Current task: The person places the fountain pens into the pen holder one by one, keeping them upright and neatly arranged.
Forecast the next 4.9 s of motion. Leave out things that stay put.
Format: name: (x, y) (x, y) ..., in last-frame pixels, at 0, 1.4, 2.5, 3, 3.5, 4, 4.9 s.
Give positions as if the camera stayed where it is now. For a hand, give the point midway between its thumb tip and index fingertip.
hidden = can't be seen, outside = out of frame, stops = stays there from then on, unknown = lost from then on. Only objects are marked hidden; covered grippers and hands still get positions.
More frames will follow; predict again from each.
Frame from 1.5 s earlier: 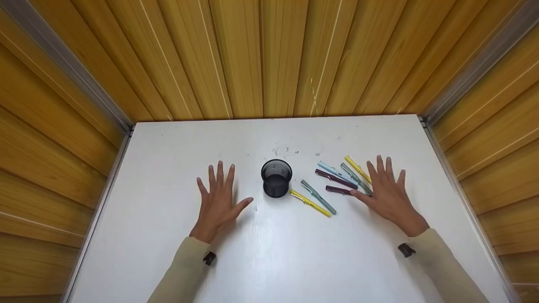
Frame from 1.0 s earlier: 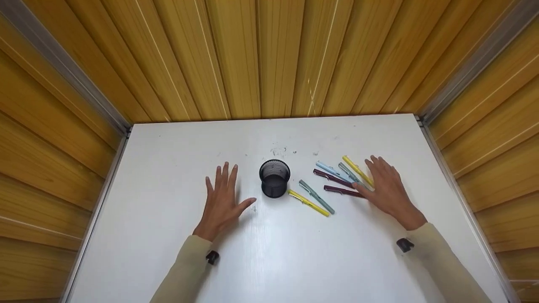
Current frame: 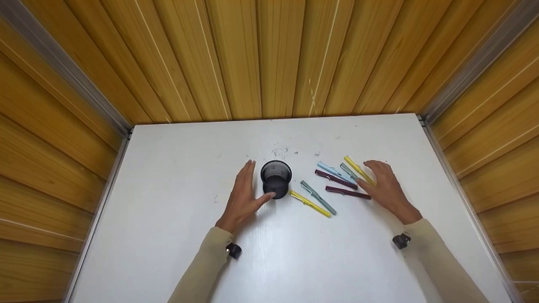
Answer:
left hand: (268, 180) (278, 180) stops

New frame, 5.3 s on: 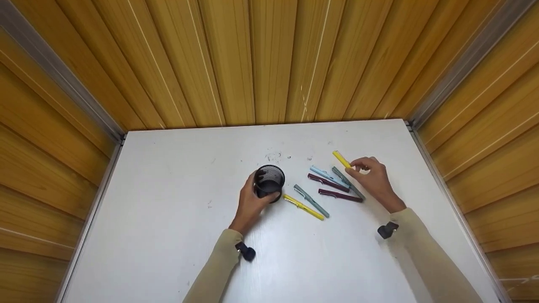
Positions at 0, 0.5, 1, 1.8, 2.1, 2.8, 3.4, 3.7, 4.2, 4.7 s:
yellow fountain pen: (347, 165) (335, 164) (327, 164) (318, 164) (313, 163) (301, 163) (290, 160) (285, 159) (274, 161) (267, 167)
right hand: (353, 171) (341, 170) (332, 171) (322, 169) (317, 168) (305, 167) (294, 165) (290, 164) (278, 165) (272, 173)

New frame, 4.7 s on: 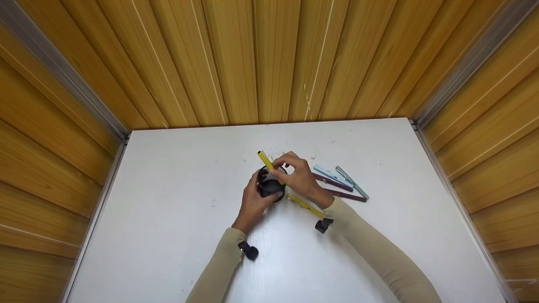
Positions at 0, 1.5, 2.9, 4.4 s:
yellow fountain pen: (270, 167) (272, 176) (273, 174) (269, 180)
right hand: (276, 172) (276, 180) (279, 180) (297, 178)

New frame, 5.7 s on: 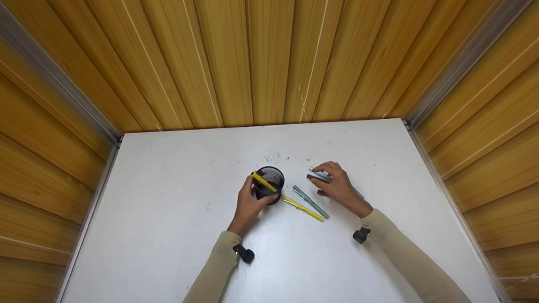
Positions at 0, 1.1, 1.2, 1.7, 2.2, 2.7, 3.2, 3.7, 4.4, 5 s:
right hand: (316, 179) (328, 179) (329, 179) (335, 180) (339, 180) (345, 181) stops

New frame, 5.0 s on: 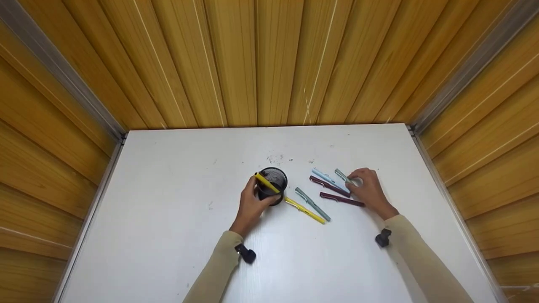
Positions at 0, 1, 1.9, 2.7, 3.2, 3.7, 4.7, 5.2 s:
gray-green fountain pen: (349, 183) (351, 179) (346, 177) (339, 175) (335, 175) (332, 175) (318, 174) (310, 174)
right hand: (352, 185) (354, 182) (347, 180) (339, 177) (336, 177) (332, 176) (316, 176) (310, 176)

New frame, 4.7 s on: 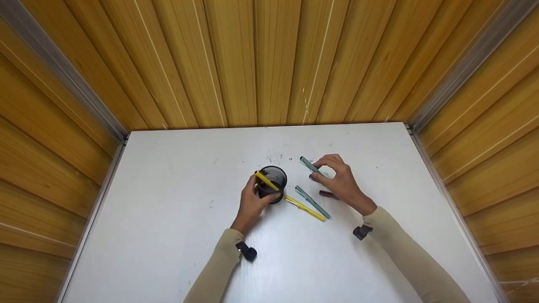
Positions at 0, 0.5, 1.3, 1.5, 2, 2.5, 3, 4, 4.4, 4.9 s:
gray-green fountain pen: (318, 172) (310, 172) (298, 173) (295, 174) (286, 175) (275, 173) (269, 172) (271, 178) stops
right hand: (316, 174) (309, 173) (297, 174) (294, 175) (285, 175) (276, 176) (270, 175) (272, 181) stops

